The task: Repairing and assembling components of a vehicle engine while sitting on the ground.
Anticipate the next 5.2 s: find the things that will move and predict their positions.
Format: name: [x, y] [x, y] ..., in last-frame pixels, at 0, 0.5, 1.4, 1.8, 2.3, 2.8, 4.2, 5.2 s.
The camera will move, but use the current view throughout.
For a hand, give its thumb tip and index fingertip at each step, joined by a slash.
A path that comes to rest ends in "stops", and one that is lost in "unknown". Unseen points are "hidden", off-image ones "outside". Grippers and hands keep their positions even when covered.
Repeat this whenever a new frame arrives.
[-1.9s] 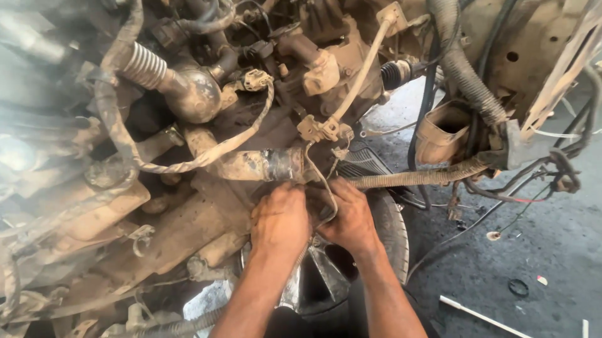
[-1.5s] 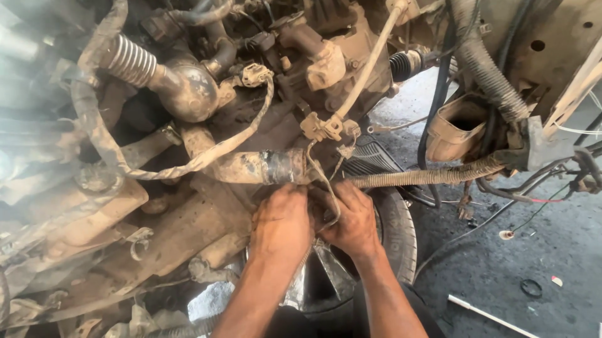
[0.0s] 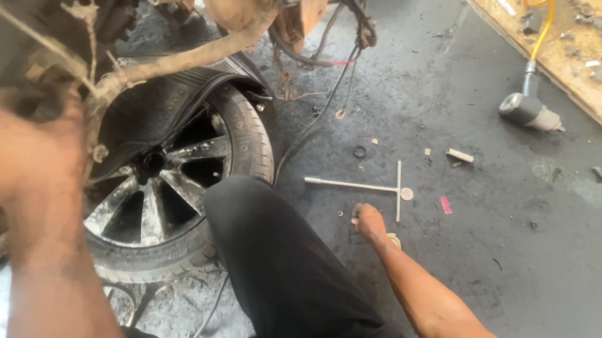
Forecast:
clutch slave cylinder with thin metal pipe: [47, 101] [61, 82] [72, 107] [86, 109] [69, 112] [70, 112] [84, 106] [101, 108]
small metal bolt: [356, 219] [343, 215] [190, 117] hidden hidden hidden [185, 114] [129, 106]
left hand: [69, 89]/[48, 93] [98, 77]/[42, 86] [91, 101]/[62, 98] [97, 119]/[73, 103] [70, 117]/[59, 103] [91, 121]/[72, 94] [108, 112]/[92, 96] [107, 109]/[89, 90]
right hand: [352, 219]/[356, 213] [339, 216]/[346, 209] [195, 101]/[186, 96] [106, 98]/[110, 90] [110, 114]/[106, 99] [113, 121]/[102, 106] [192, 118]/[169, 109] [151, 115]/[151, 93]

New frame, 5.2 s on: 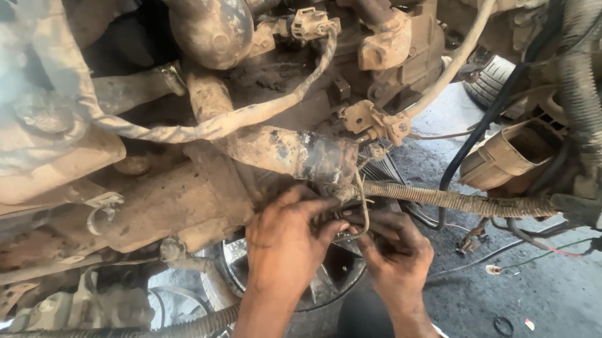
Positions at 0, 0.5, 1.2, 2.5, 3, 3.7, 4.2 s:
clutch slave cylinder with thin metal pipe: [329, 212] [339, 211] [339, 210] [329, 218] [313, 226] [297, 241] [298, 244]
left hand: [345, 227]/[337, 201] [347, 224]/[344, 198] [338, 217]/[340, 197] [326, 220]/[333, 204] [327, 201]/[339, 199] [325, 208]/[329, 209] [319, 212]/[311, 213]
right hand: [358, 232]/[369, 216] [364, 234]/[373, 217] [347, 237]/[365, 215] [343, 224]/[365, 202] [338, 214]/[356, 203] [327, 215]/[341, 202] [321, 240]/[329, 229]

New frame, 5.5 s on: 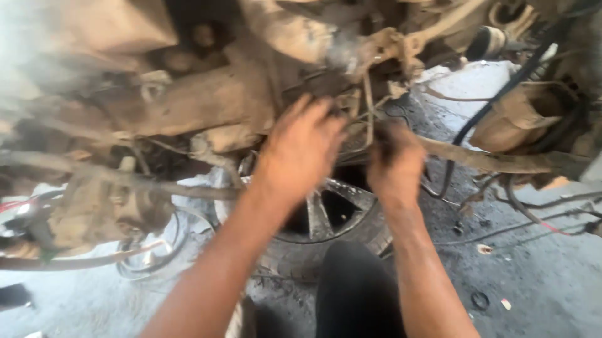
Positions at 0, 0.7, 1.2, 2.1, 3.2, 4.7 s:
clutch slave cylinder with thin metal pipe: [343, 136] [328, 140] [332, 138] [331, 152] [342, 146] [349, 143]
left hand: [340, 142]/[345, 125] [321, 134]/[333, 123] [322, 152]/[325, 134] [333, 150]/[339, 141] [339, 145]/[346, 142] [343, 137]/[356, 126]
right hand: [375, 143]/[373, 127] [342, 148]/[345, 139] [342, 144]/[347, 134] [340, 145]/[350, 135] [340, 153]/[344, 126] [340, 147]/[358, 92]

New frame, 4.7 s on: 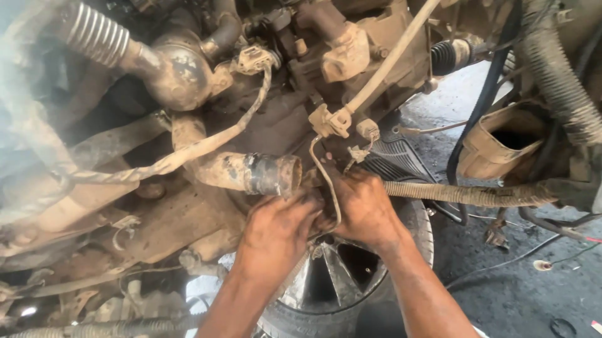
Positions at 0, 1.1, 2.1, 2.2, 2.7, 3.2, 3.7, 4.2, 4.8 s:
clutch slave cylinder with thin metal pipe: [322, 214] [322, 218] [310, 221] [313, 224] [307, 227] [303, 229] [299, 228] [304, 224] [308, 223]
left hand: [310, 213]/[320, 200] [304, 216]/[320, 210] [300, 214]/[312, 198] [303, 223]/[317, 213] [299, 225]/[303, 210] [301, 214]/[310, 202] [299, 214]/[307, 203] [297, 212]/[308, 198] [298, 208]/[303, 207]
right hand: [319, 214]/[319, 158] [315, 209]/[320, 159] [325, 225]/[319, 209] [327, 227]/[319, 212] [319, 233]/[315, 220] [320, 232]/[311, 217] [311, 230]/[302, 216] stops

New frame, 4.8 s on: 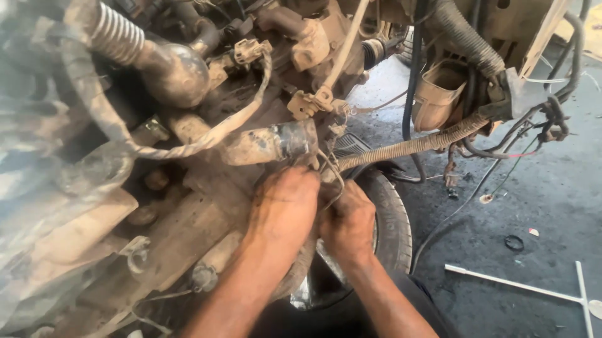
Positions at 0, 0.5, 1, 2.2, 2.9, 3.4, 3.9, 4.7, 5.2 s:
clutch slave cylinder with thin metal pipe: [321, 197] [325, 192] [329, 189] [311, 205] [284, 221] [280, 220] [279, 217] [291, 228] [296, 225]
left hand: [307, 187]/[309, 187] [305, 193]/[308, 196] [312, 204]/[316, 192] [290, 175]/[293, 171] [312, 170]/[305, 170] [328, 154]/[330, 157] [323, 164]/[324, 155] [332, 187]/[321, 177] [319, 163]/[310, 165]
right hand: [324, 202]/[316, 192] [322, 189]/[326, 183] [331, 191]/[332, 174] [339, 185]/[336, 182] [301, 197]/[300, 202] [303, 187]/[301, 182] [307, 186]/[305, 182] [319, 192]/[317, 188] [369, 250]/[365, 235]

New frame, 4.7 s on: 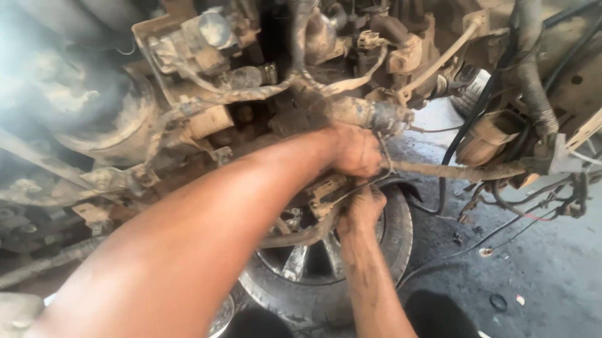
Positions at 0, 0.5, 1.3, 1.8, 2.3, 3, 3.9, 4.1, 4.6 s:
clutch slave cylinder with thin metal pipe: [327, 191] [339, 184] [340, 175] [341, 167] [341, 167] [340, 181] [349, 181] [343, 181] [344, 179]
left hand: [372, 169]/[363, 160] [375, 140]/[362, 143] outside outside/[357, 325] [338, 219]/[325, 200] [332, 183]/[333, 187] [344, 180]/[316, 197] [340, 181]/[311, 195] [341, 178]/[309, 195]
right hand: [358, 171]/[355, 169] [382, 237]/[379, 227] [450, 260]/[442, 280] [409, 333]/[404, 328] [483, 311]/[483, 307] [349, 215]/[344, 206] [340, 215]/[342, 205] [335, 213]/[339, 206] [334, 203]/[337, 196]

